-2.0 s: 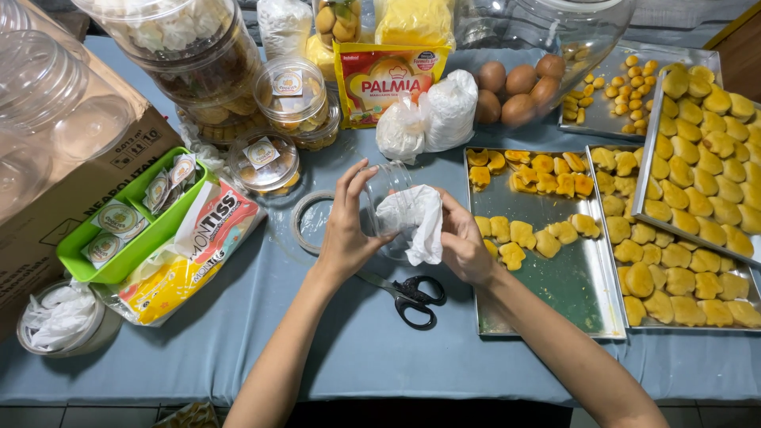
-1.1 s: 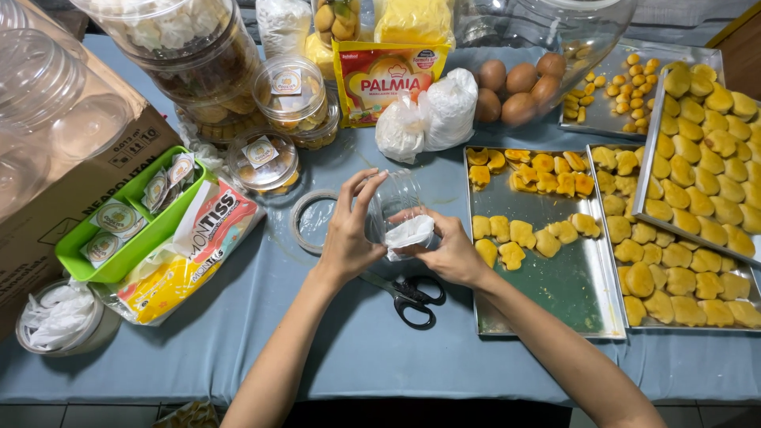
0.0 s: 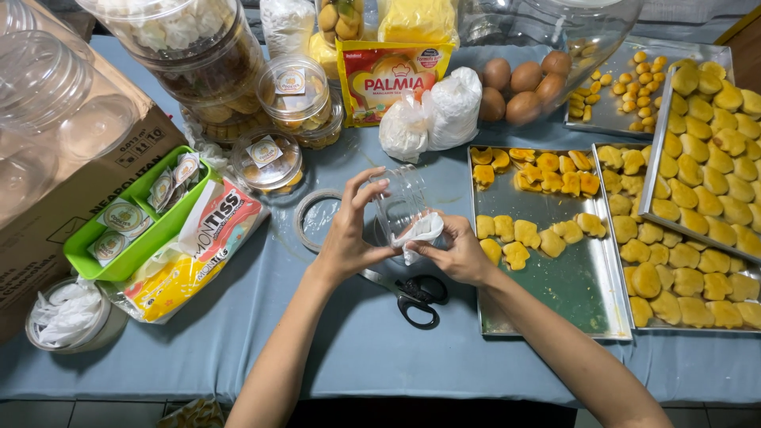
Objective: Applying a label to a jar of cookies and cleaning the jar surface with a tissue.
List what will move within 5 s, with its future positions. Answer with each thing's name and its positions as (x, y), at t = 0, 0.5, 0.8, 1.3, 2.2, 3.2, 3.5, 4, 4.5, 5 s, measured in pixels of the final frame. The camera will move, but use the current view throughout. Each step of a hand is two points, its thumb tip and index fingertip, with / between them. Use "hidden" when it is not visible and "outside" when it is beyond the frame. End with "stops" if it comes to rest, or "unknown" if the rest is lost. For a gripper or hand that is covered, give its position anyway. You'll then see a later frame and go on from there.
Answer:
crumpled white tissue: (420, 233) (421, 229) (417, 235) (416, 238) (427, 229) (434, 223) (416, 235) (429, 222) (418, 231) (434, 220)
left hand: (408, 240)/(388, 179) (395, 234)/(401, 205) (411, 246)/(387, 180) (400, 229)/(391, 188) (382, 210)/(418, 218) (387, 218)/(427, 225) (410, 246)/(386, 176) (387, 232)/(417, 212) (409, 245)/(381, 175) (390, 221)/(425, 215)
right hand: (402, 244)/(406, 241) (406, 239)/(411, 244) (400, 246)/(407, 243) (393, 252)/(397, 243) (407, 239)/(415, 245) (419, 230)/(424, 241) (401, 248)/(402, 243) (416, 228)/(419, 236) (402, 243)/(409, 243) (421, 221)/(421, 232)

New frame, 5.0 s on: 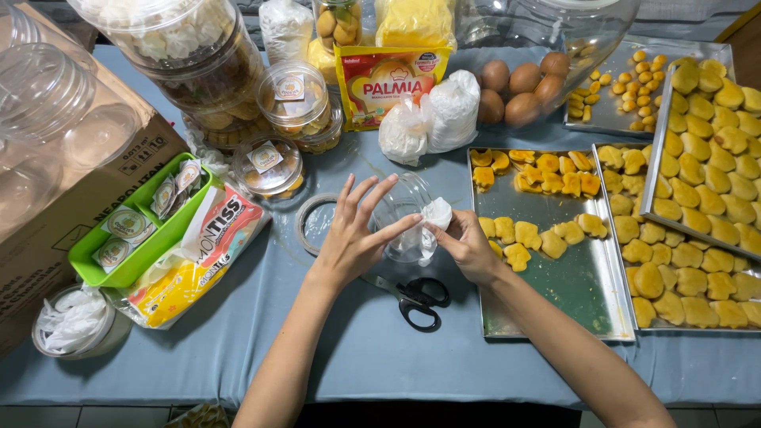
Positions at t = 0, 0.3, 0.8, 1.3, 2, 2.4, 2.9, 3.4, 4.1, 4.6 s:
crumpled white tissue: (434, 222) (421, 221) (416, 227) (417, 228) (417, 228) (409, 234) (419, 231) (403, 244) (418, 234) (408, 241)
left hand: (390, 224)/(424, 218) (419, 246)/(388, 178) (408, 239)/(367, 174) (397, 225)/(404, 204) (368, 212)/(396, 195) (398, 236)/(385, 187) (389, 225)/(405, 206) (390, 241)/(375, 184) (379, 215)/(408, 210) (397, 230)/(379, 188)
right hand: (421, 223)/(420, 235) (413, 219)/(417, 231) (402, 236)/(410, 237) (404, 233)/(411, 240) (407, 229)/(409, 239) (396, 248)/(399, 244) (408, 234)/(413, 243) (385, 251)/(386, 246) (407, 240)/(412, 245) (388, 248)/(399, 246)

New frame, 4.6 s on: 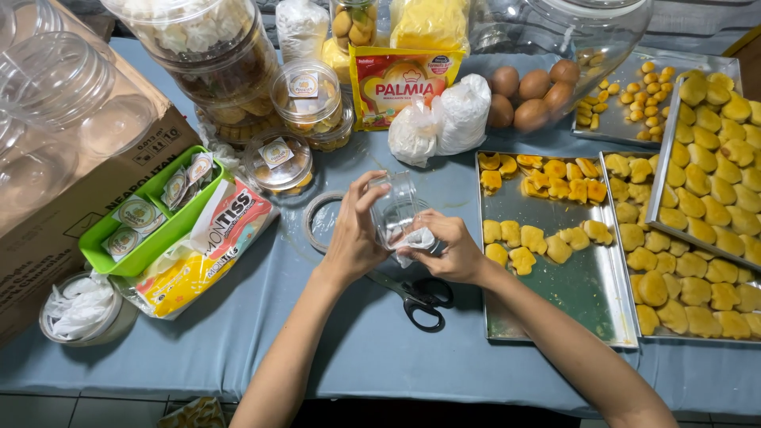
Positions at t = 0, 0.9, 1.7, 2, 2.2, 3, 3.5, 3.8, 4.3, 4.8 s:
crumpled white tissue: (415, 241) (412, 245) (411, 243) (422, 233) (432, 224) (419, 241) (415, 244) (419, 238) (423, 233) (418, 240)
left hand: (403, 231)/(388, 187) (400, 239)/(388, 182) (402, 244)/(379, 180) (391, 214)/(414, 204) (390, 213)/(424, 219) (407, 221)/(410, 201) (400, 236)/(390, 182) (401, 224)/(402, 194) (394, 214)/(418, 206) (396, 217)/(412, 198)
right hand: (395, 247)/(406, 246) (392, 251)/(405, 248) (392, 251)/(399, 246) (408, 241)/(414, 247) (417, 233)/(426, 241) (402, 253)/(406, 247) (392, 251)/(405, 245) (398, 243)/(413, 248) (407, 243)/(413, 244) (398, 246)/(404, 245)

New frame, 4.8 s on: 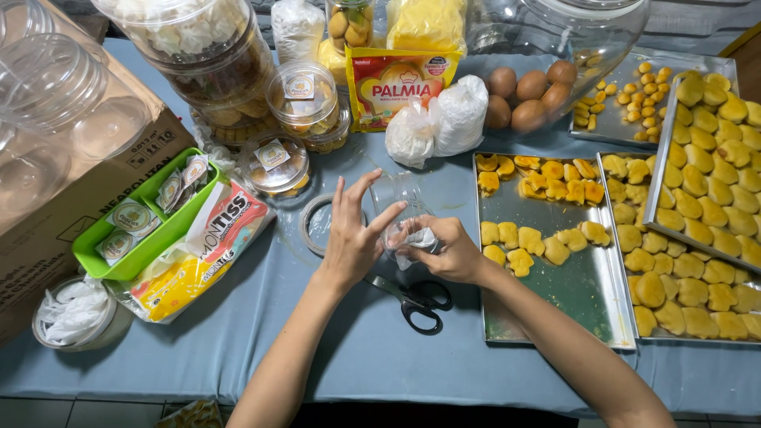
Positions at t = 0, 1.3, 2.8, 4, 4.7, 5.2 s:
crumpled white tissue: (415, 243) (417, 240) (415, 245) (429, 234) (418, 246) (415, 245)
left hand: (393, 219)/(408, 200) (403, 228)/(411, 207) (402, 241)/(391, 188) (386, 217)/(426, 226) (404, 226)/(404, 205) (394, 223)/(410, 208)
right hand: (395, 248)/(401, 248) (403, 247)/(410, 248) (391, 253)/(404, 252) (413, 238)/(419, 244) (396, 252)/(401, 249) (392, 256)/(395, 250)

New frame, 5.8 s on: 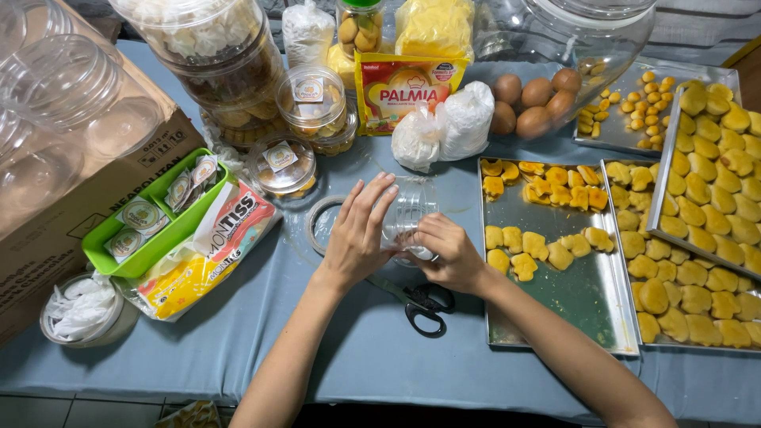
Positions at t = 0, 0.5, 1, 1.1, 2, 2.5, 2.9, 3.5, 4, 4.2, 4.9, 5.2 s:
empty clear plastic jar: (409, 216) (410, 220) (400, 221) (398, 219) (397, 219) (419, 240) (400, 219) (414, 228) (427, 236) (424, 246) (422, 245) (427, 263)
crumpled white tissue: (416, 250) (435, 235) (419, 254) (418, 250) (469, 219) (417, 248) (398, 229) (416, 232) (418, 253) (420, 260) (424, 262) (429, 246)
left hand: (416, 232)/(397, 185) (408, 230)/(429, 219) (413, 237)/(397, 199) (408, 232)/(401, 204) (422, 240)/(364, 193) (431, 265)/(420, 222) (409, 233)/(394, 202) (415, 256)/(411, 214) (422, 263)/(421, 219) (426, 282)/(428, 222) (428, 269)/(431, 227) (438, 292)/(440, 228)
right hand: (396, 250)/(407, 249) (419, 231)/(432, 249) (391, 259)/(403, 259) (395, 256)/(403, 255) (469, 206)/(495, 211) (425, 228)/(423, 239) (410, 242)/(403, 227) (421, 230)/(418, 223) (417, 252)/(417, 248) (423, 256)/(423, 259) (422, 268)/(419, 255) (435, 245)/(435, 249)

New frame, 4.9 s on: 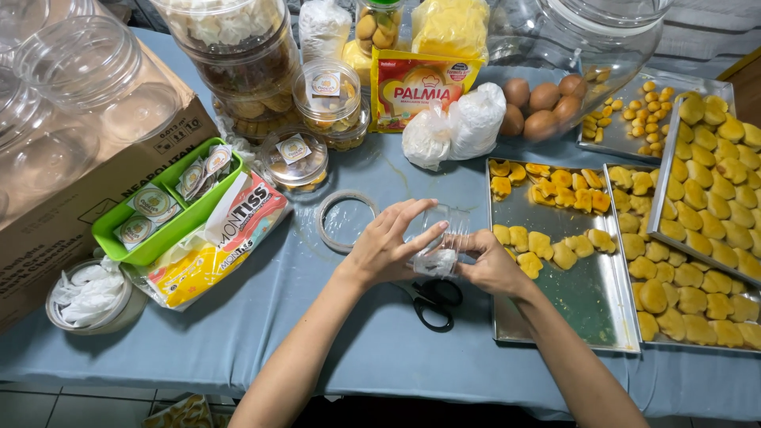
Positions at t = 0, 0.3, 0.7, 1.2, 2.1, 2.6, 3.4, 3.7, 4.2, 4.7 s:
empty clear plastic jar: (436, 241) (441, 259) (449, 255) (446, 261) (450, 260) (455, 266) (453, 252) (446, 250) (449, 258) (441, 249)
crumpled white tissue: (435, 259) (441, 243) (444, 270) (443, 247) (449, 246) (449, 282) (435, 265) (437, 263) (443, 243) (433, 266)
left hand: (441, 265)/(448, 223) (449, 289)/(456, 225) (443, 272)/(459, 245) (456, 294)/(461, 234) (451, 287)/(467, 233) (450, 291)/(467, 246) (452, 276)/(465, 239) (447, 276)/(457, 226) (457, 284)/(463, 234) (450, 281)/(452, 225)
right hand: (433, 265)/(431, 252) (446, 242)/(446, 246) (445, 283)/(442, 272) (448, 247)/(455, 249) (440, 252)/(463, 259) (451, 279)/(456, 280) (445, 257)/(466, 264) (434, 267)/(454, 264) (444, 243)/(456, 256) (440, 269)/(429, 266)

